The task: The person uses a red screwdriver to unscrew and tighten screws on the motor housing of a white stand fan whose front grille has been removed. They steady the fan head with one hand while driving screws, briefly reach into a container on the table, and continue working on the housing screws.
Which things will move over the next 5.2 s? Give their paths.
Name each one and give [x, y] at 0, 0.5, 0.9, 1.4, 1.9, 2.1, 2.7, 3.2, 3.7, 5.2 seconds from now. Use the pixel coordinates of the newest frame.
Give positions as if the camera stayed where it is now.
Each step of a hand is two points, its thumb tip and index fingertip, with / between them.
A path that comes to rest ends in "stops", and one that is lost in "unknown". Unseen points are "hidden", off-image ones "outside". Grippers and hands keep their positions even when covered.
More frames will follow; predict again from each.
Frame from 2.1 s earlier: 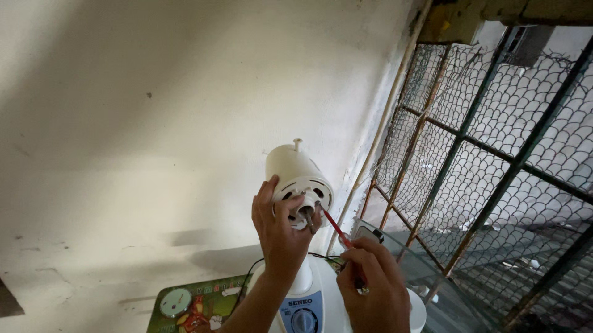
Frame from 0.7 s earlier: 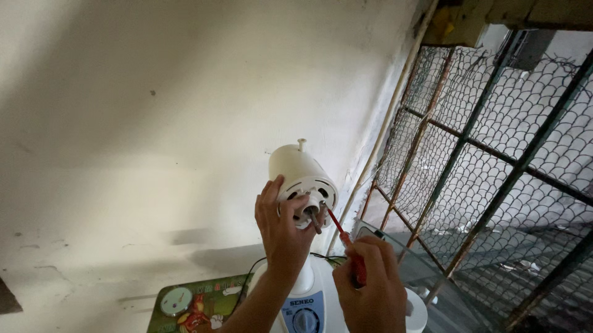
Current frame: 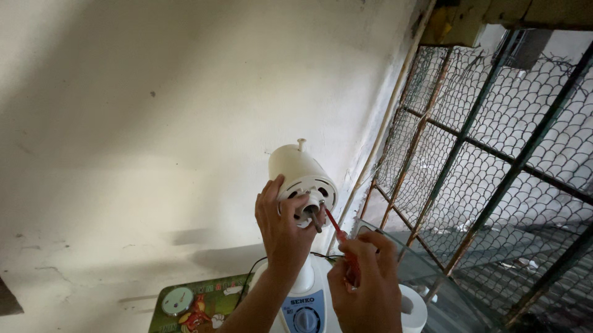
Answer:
right hand: [340, 263]/[345, 243] [348, 253]/[353, 242] [349, 256]/[353, 240] [353, 254]/[359, 247] [345, 257]/[355, 239] [347, 255]/[364, 239] [347, 260]/[356, 246] [343, 261]/[362, 245] [349, 255]/[361, 246] [352, 254]/[359, 248]

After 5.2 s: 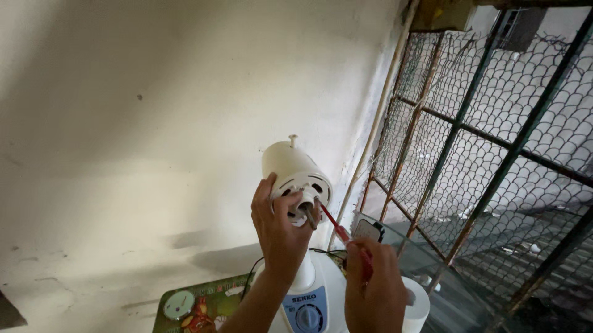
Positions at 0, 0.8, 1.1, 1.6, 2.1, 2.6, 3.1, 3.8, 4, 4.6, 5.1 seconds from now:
right hand: [351, 249]/[358, 242] [346, 249]/[363, 234] [347, 254]/[368, 232] [341, 254]/[363, 238] [343, 252]/[358, 238] [356, 243]/[366, 236] [355, 244]/[368, 234] [352, 246]/[377, 231] [347, 251]/[375, 229] [352, 246]/[361, 231] [335, 249]/[342, 232]

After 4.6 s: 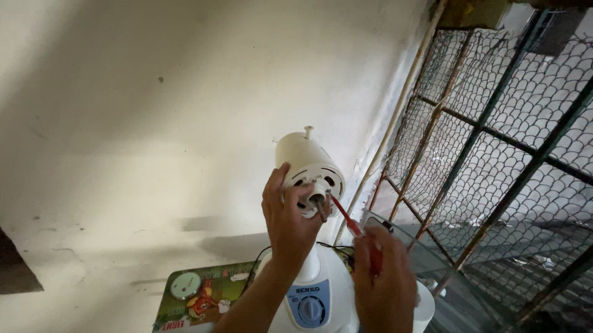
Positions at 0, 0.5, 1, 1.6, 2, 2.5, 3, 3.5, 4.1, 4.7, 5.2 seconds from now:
red screwdriver: [355, 228] [349, 225] [345, 222] [385, 269] outside outside outside outside outside outside outside
small metal screw: hidden hidden hidden hidden hidden hidden hidden hidden [345, 312] [320, 306] [312, 288]
left hand: [327, 201]/[308, 189] [322, 199]/[304, 187] [323, 196]/[303, 184] [307, 236]/[283, 206] outside outside outside outside [335, 318]/[339, 308] [310, 303]/[316, 298] [301, 294]/[303, 285]
right hand: [360, 243]/[370, 228] [342, 244]/[351, 228] [344, 243]/[346, 227] [404, 288]/[409, 279] outside outside outside outside outside outside outside

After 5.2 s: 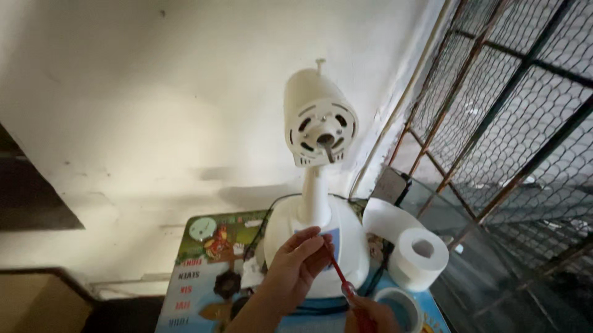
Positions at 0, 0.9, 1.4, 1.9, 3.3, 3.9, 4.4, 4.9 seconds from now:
red screwdriver: [349, 290] [348, 218] [346, 207] [348, 201] stops
small metal screw: [323, 237] [333, 166] [333, 160] [333, 156] stops
left hand: [312, 242]/[315, 234] [318, 167]/[328, 166] [323, 164]/[328, 157] [326, 166]/[332, 158] [331, 157]/[329, 118] [332, 159]/[328, 120] [331, 159]/[321, 156] [329, 161]/[320, 158]
right hand: [347, 298]/[355, 284] [344, 236]/[361, 223] [341, 227]/[357, 215] [343, 218]/[359, 208] [345, 209]/[357, 204] [350, 211]/[366, 204] [350, 213]/[366, 207] [348, 213]/[363, 208]

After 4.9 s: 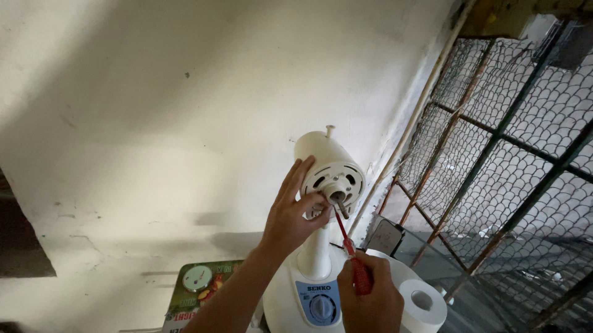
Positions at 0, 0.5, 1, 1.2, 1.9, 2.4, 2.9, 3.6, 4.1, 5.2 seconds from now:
right hand: [347, 263]/[361, 258] [348, 263]/[361, 257] [347, 256]/[360, 248] [351, 257]/[360, 251] [352, 254]/[362, 255] [347, 265]/[363, 250] [350, 259]/[369, 251] [357, 258]/[361, 237] stops

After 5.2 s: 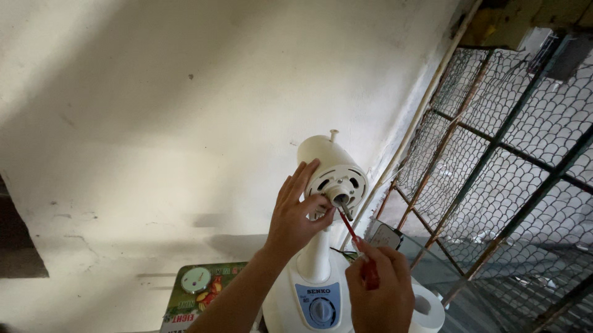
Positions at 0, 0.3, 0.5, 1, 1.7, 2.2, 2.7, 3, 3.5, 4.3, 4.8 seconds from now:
red screwdriver: [358, 242] [359, 243] [360, 240] [356, 237] [351, 227] [353, 230] [353, 237] [350, 238] [350, 237] [378, 300] [337, 317]
left hand: [333, 213]/[322, 211] [333, 213]/[323, 210] [332, 211]/[322, 210] [331, 208]/[321, 205] [335, 199]/[327, 194] [335, 201]/[326, 199] [333, 207]/[324, 203] [333, 210]/[325, 204] [333, 207]/[325, 203] [285, 304]/[287, 284] outside/[283, 327]
right hand: [359, 261]/[363, 244] [360, 255]/[374, 243] [362, 254]/[370, 244] [355, 250]/[368, 242] [351, 239]/[361, 230] [350, 242]/[359, 239] [350, 251]/[358, 248] [343, 253]/[351, 248] [343, 253]/[349, 250] [380, 313]/[382, 304] [340, 327]/[345, 317]

